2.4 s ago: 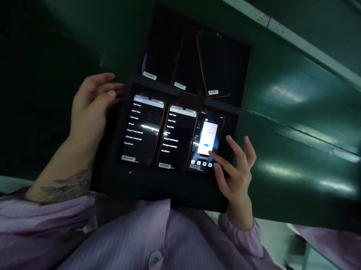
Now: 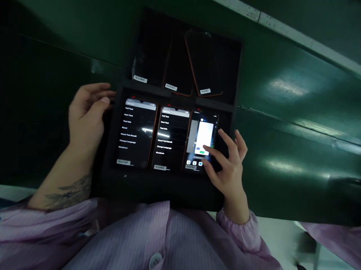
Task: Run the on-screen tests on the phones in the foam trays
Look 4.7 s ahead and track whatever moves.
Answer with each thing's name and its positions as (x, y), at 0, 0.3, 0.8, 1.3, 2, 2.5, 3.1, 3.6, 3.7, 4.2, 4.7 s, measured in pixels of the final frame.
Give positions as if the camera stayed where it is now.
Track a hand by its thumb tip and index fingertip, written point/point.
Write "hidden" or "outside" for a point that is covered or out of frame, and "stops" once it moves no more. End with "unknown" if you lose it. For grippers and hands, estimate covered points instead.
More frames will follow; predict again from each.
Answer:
left hand: (110, 103)/(108, 87) (111, 103)/(107, 87) (109, 104)/(107, 86) (110, 100)/(110, 86) (111, 96)/(114, 84) (110, 98)/(113, 84) (111, 96)/(112, 84) (111, 97)/(113, 84) (111, 96)/(113, 85) (110, 98)/(112, 84) (112, 94)/(112, 84)
right hand: (202, 157)/(201, 148) (201, 158)/(202, 147) (215, 152)/(210, 148) (191, 160)/(191, 146) (215, 153)/(203, 148) (217, 159)/(207, 167) (220, 162)/(204, 164) (209, 162)/(197, 167) (210, 161)/(198, 165) (200, 164)/(192, 163) (207, 163)/(199, 168)

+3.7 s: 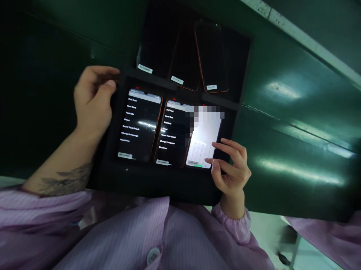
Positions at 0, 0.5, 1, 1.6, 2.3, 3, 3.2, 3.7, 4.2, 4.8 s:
black foam tray of phones: (179, 94) (179, 94) (179, 94) (179, 94) (179, 94) (182, 125) (179, 151) stops
smartphone with orange edge: (212, 57) (212, 57) (212, 57) (212, 57) (212, 57) (212, 57) (212, 57) (209, 107) (224, 121) (228, 122)
left hand: (114, 84)/(116, 72) (113, 87)/(115, 71) (116, 82)/(115, 71) (116, 82)/(116, 71) (114, 82)/(114, 69) (121, 117)/(126, 93) (123, 148)/(127, 121) (170, 117)/(160, 77) (180, 103)/(172, 58) (181, 107)/(177, 63)
right hand: (214, 158)/(202, 162) (204, 160)/(196, 159) (211, 159)/(202, 164) (211, 160)/(202, 161) (203, 162)/(193, 159) (224, 179)/(236, 156) (227, 196)/(243, 177) (195, 121)/(227, 93) (212, 123)/(244, 107) (207, 124)/(238, 100)

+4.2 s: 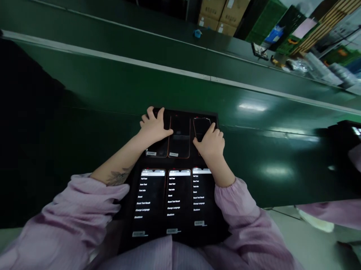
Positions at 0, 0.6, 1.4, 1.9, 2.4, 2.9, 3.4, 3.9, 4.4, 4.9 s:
left hand: (170, 130)/(161, 109) (172, 133)/(164, 110) (172, 132)/(166, 110) (165, 135)/(153, 107) (156, 142)/(144, 115) (161, 132)/(147, 113) (160, 123)/(149, 109) (157, 152)/(153, 117) (160, 138)/(147, 114) (157, 153)/(152, 116)
right hand: (195, 138)/(211, 123) (191, 138)/(204, 120) (180, 142)/(191, 134) (192, 140)/(193, 133) (185, 155)/(181, 150) (211, 143)/(204, 140) (210, 144)/(204, 140) (186, 151)/(181, 153) (203, 139)/(197, 132) (199, 143)/(190, 138)

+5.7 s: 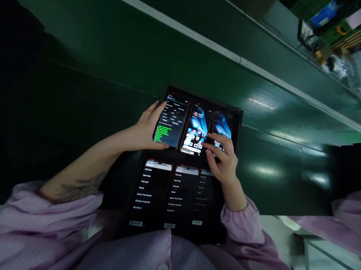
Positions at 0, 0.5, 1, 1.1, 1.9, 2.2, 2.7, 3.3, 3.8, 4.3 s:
left hand: (167, 148)/(164, 102) (169, 117)/(155, 87) (158, 107)/(155, 93) (157, 107)/(156, 93) (156, 109)/(158, 97) (156, 110)/(158, 99) stops
right hand: (208, 149)/(199, 144) (198, 150)/(188, 146) (174, 139)/(167, 136) (175, 140)/(166, 137) (173, 143)/(164, 139) (170, 147)/(163, 149) (174, 142)/(165, 138) (174, 141)/(166, 138) (171, 138)/(166, 130) (173, 138)/(166, 137)

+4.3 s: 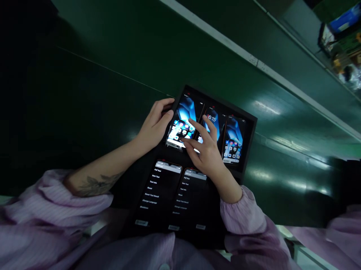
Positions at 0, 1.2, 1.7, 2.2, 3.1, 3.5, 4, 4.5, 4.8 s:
left hand: (169, 111)/(173, 100) (171, 113)/(174, 101) (184, 121)/(175, 95) (179, 114)/(175, 97) (174, 116)/(174, 98) stops
right hand: (185, 142)/(178, 139) (194, 136)/(190, 128) (230, 143)/(216, 134) (211, 162)/(202, 159) (218, 150)/(212, 142) (222, 148)/(215, 143) (219, 149)/(213, 142) (219, 150)/(215, 141) (217, 148)/(216, 138)

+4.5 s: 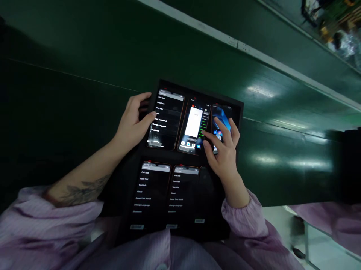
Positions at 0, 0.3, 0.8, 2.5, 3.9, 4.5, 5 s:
right hand: (205, 141)/(200, 132) (203, 139)/(202, 129) (233, 156)/(222, 157) (234, 172)/(222, 164) (230, 145)/(218, 144) (227, 142)/(220, 135) (222, 144)/(220, 132)

